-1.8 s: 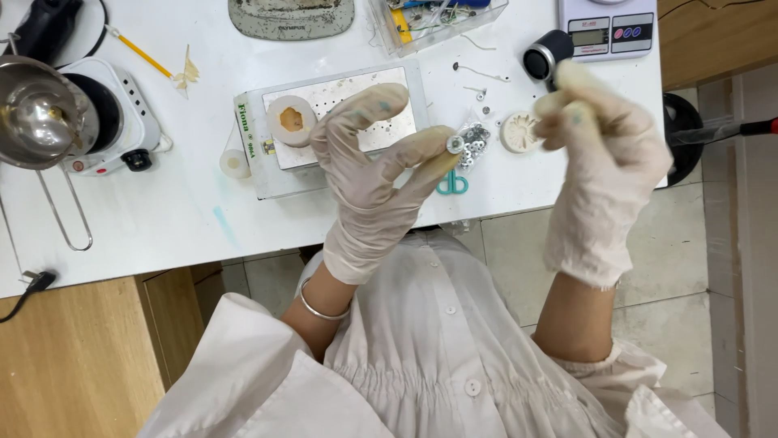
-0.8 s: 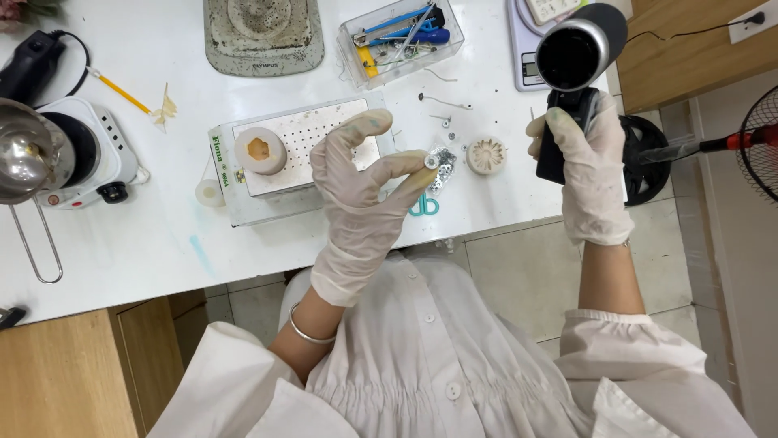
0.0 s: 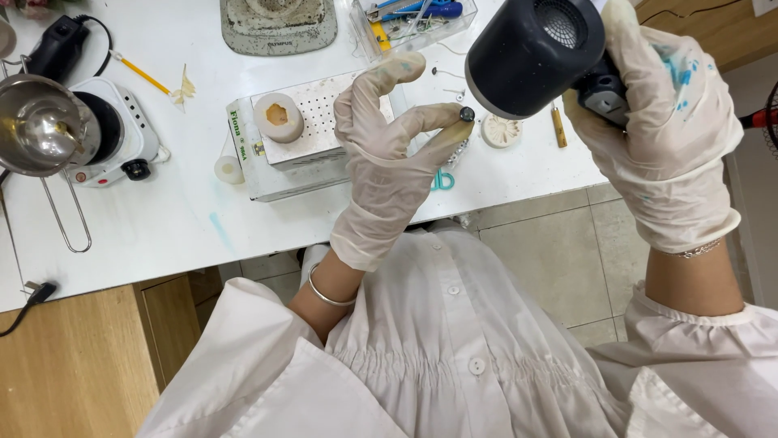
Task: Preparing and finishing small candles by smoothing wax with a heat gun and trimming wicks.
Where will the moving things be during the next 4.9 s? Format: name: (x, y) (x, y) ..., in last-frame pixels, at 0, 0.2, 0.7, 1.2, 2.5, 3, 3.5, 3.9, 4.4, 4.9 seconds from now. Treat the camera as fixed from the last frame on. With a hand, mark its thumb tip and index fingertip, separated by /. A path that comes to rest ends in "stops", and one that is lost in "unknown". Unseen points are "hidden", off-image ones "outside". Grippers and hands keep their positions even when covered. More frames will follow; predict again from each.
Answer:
black handheld fan: (557, 63) (550, 72) (543, 68) (536, 61) (528, 59) (526, 60) (526, 66) (523, 65) stops
candle wick with metal tab: (467, 114) (462, 116) (454, 118) (450, 113) stops
left hand: (469, 134)/(456, 116) (467, 134)/(451, 116) (458, 135)/(446, 118) (454, 132)/(441, 115) (450, 130)/(440, 112) (451, 131)/(441, 114) stops
right hand: (598, 100)/(617, 37) (591, 104)/(610, 41) (587, 106)/(603, 46) (560, 97)/(592, 19) (571, 99)/(594, 27) (571, 100)/(594, 29) (581, 104)/(591, 36) (579, 103)/(591, 32) (568, 106)/(580, 36) (573, 106)/(578, 40)

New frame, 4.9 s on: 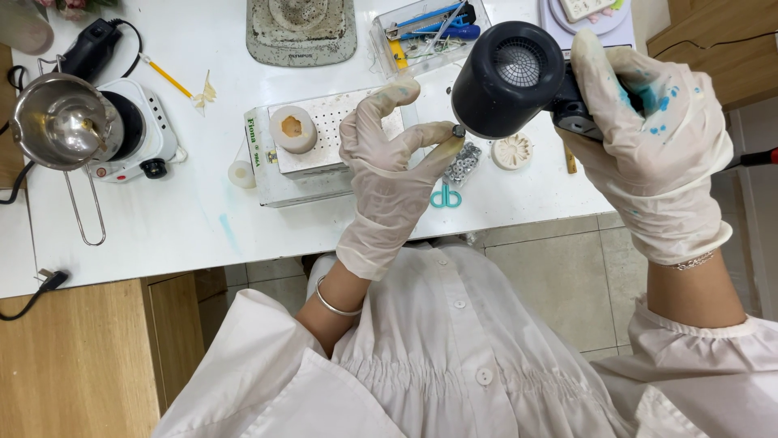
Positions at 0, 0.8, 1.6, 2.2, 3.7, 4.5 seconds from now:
black handheld fan: (531, 86) (523, 84) (524, 84) (521, 84) (525, 85) (493, 92)
candle wick with metal tab: (458, 130) (449, 131) (449, 128) (448, 129) (452, 130) (428, 140)
left hand: (462, 146)/(450, 132) (454, 146)/(441, 130) (454, 143)/(441, 129) (451, 144)/(438, 129) (458, 147)/(444, 131) (435, 154)/(419, 142)
right hand: (582, 124)/(588, 62) (579, 124)/(578, 57) (578, 119)/(580, 55) (580, 121)/(574, 59) (579, 122)/(576, 60) (543, 119)/(532, 59)

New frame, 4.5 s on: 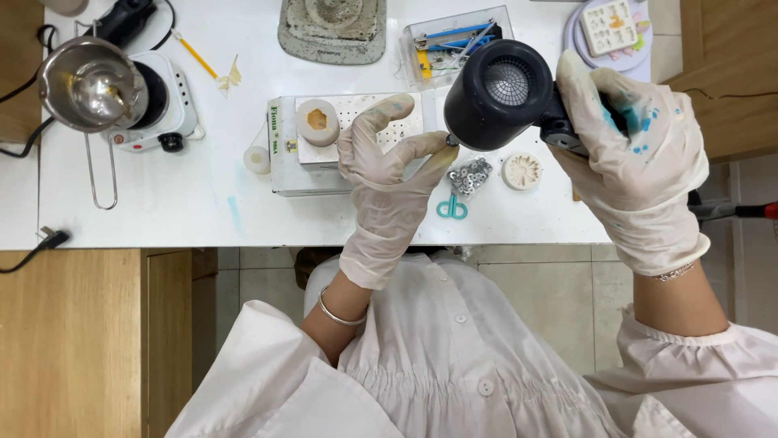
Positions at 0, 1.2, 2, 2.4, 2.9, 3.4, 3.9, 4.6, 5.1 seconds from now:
black handheld fan: (521, 101) (229, 335) outside outside (190, 354) (206, 261) (280, 167) (453, 72) (478, 61)
candle wick with metal tab: (452, 140) (209, 394) outside outside (186, 405) (196, 315) (264, 221) (374, 137) (385, 129)
left hand: (456, 155)/(444, 141) (230, 397)/(200, 407) outside outside (210, 406)/(178, 421) (217, 324)/(188, 324) (278, 234)/(253, 230) (378, 154)/(364, 136) (390, 148)/(376, 133)
right hand: (564, 134)/(565, 73) (304, 306)/(210, 339) outside outside (267, 320)/(162, 360) (282, 247)/(187, 249) (341, 174)/(264, 131) (477, 96)/(482, 37) (501, 92)/(509, 26)

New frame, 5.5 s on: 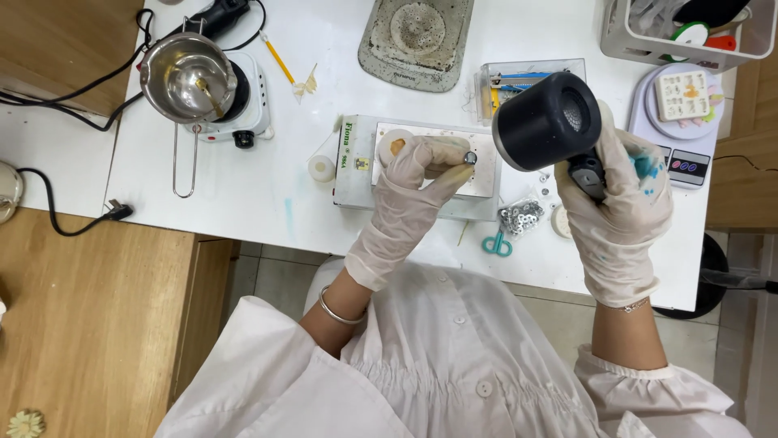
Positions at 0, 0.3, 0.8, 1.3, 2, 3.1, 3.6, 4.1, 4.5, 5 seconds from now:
black handheld fan: (558, 133) (534, 128) (504, 120) (486, 119) (482, 126) (501, 134) (613, 180) (650, 218) (647, 208) (654, 207)
candle wick with metal tab: (470, 157) (449, 147) (441, 149) (437, 152) (433, 150) (432, 158) (422, 153) (521, 168) (571, 175) (583, 174)
left hand: (468, 175)/(460, 162) (450, 167)/(445, 159) (434, 167)/(436, 153) (429, 170)/(416, 137) (425, 167)/(407, 138) (422, 169)/(404, 147) (413, 167)/(399, 149) (534, 233)/(549, 229) (558, 192)/(570, 181) (554, 185)/(585, 143)
right hand: (562, 162)/(595, 121) (547, 166)/(575, 117) (537, 156)/(551, 109) (526, 160)/(537, 110) (522, 167)/(530, 119) (520, 177)/(543, 138) (588, 207)/(613, 197) (626, 240)/(642, 234) (620, 230)/(643, 223) (620, 231)/(638, 221)

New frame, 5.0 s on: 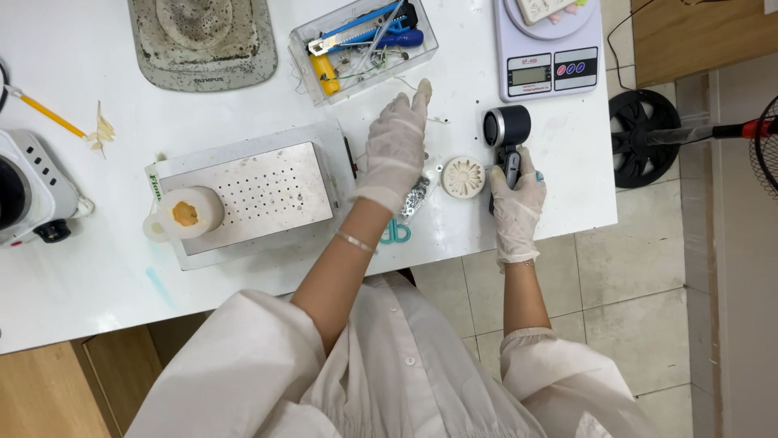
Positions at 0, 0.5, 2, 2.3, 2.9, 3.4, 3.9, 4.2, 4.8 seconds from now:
black handheld fan: (508, 140) (468, 107) stops
candle wick with metal tab: hidden hidden hidden hidden hidden hidden (425, 7) outside outside
clear plastic pipette: (383, 30) (383, 30) outside outside outside stops
left hand: (406, 141)/(420, 80) (325, 326)/(328, 274) (342, 44)/(340, 35) (345, 47)/(336, 34) (389, 55)/(382, 55) (395, 59)/(380, 63) (417, 37)/(415, 45) (435, 35)/(434, 33) (443, 24)/(429, 21)
right hand: (492, 168)/(513, 147) (467, 109)/(475, 85) (395, 62)/(398, 56) (406, 41)/(412, 40) (430, 113)/(435, 108) (437, 107)/(438, 103) (418, 36)/outside (437, 26)/outside (472, 3)/(459, 5)

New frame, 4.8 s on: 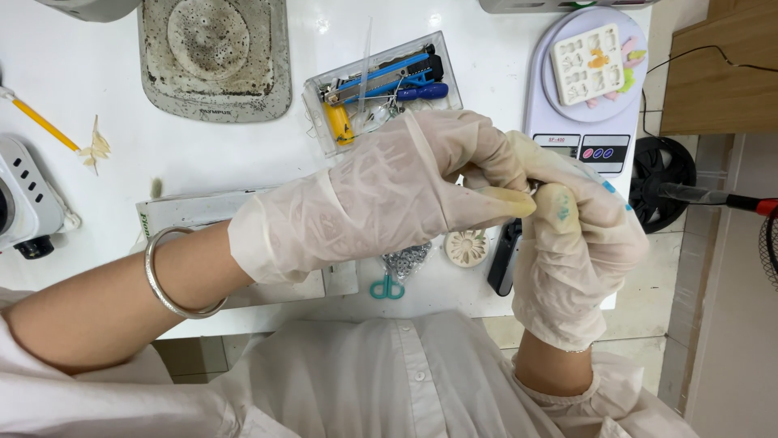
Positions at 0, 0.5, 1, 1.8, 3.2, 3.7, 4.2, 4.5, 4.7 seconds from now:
candle wick with metal tab: (532, 186) (532, 186) (545, 192) (431, 190) stops
blue utility knife: (387, 71) (387, 71) (387, 71) (387, 71) (396, 85) (390, 84) (413, 73) (414, 78) (412, 90)
blue-handled awl: (424, 91) (424, 91) (424, 91) (424, 91) (381, 73) (379, 112) (381, 124) (383, 131) (383, 135)
left hand: (516, 216)/(499, 197) (521, 205)/(501, 223) (495, 202)/(494, 230) (401, 96)/(386, 83) (374, 107)/(363, 101) (348, 127)/(343, 122) (413, 108)/(411, 98) (389, 102)/(383, 94) (390, 112)/(378, 92)
right hand: (554, 197)/(533, 170) (541, 204)/(530, 158) (573, 200)/(539, 164) (437, 194)/(441, 180) (415, 102)/(425, 103) (431, 98)/(429, 110) (437, 117)/(441, 109) (444, 89)/(443, 88) (443, 83)/(442, 82)

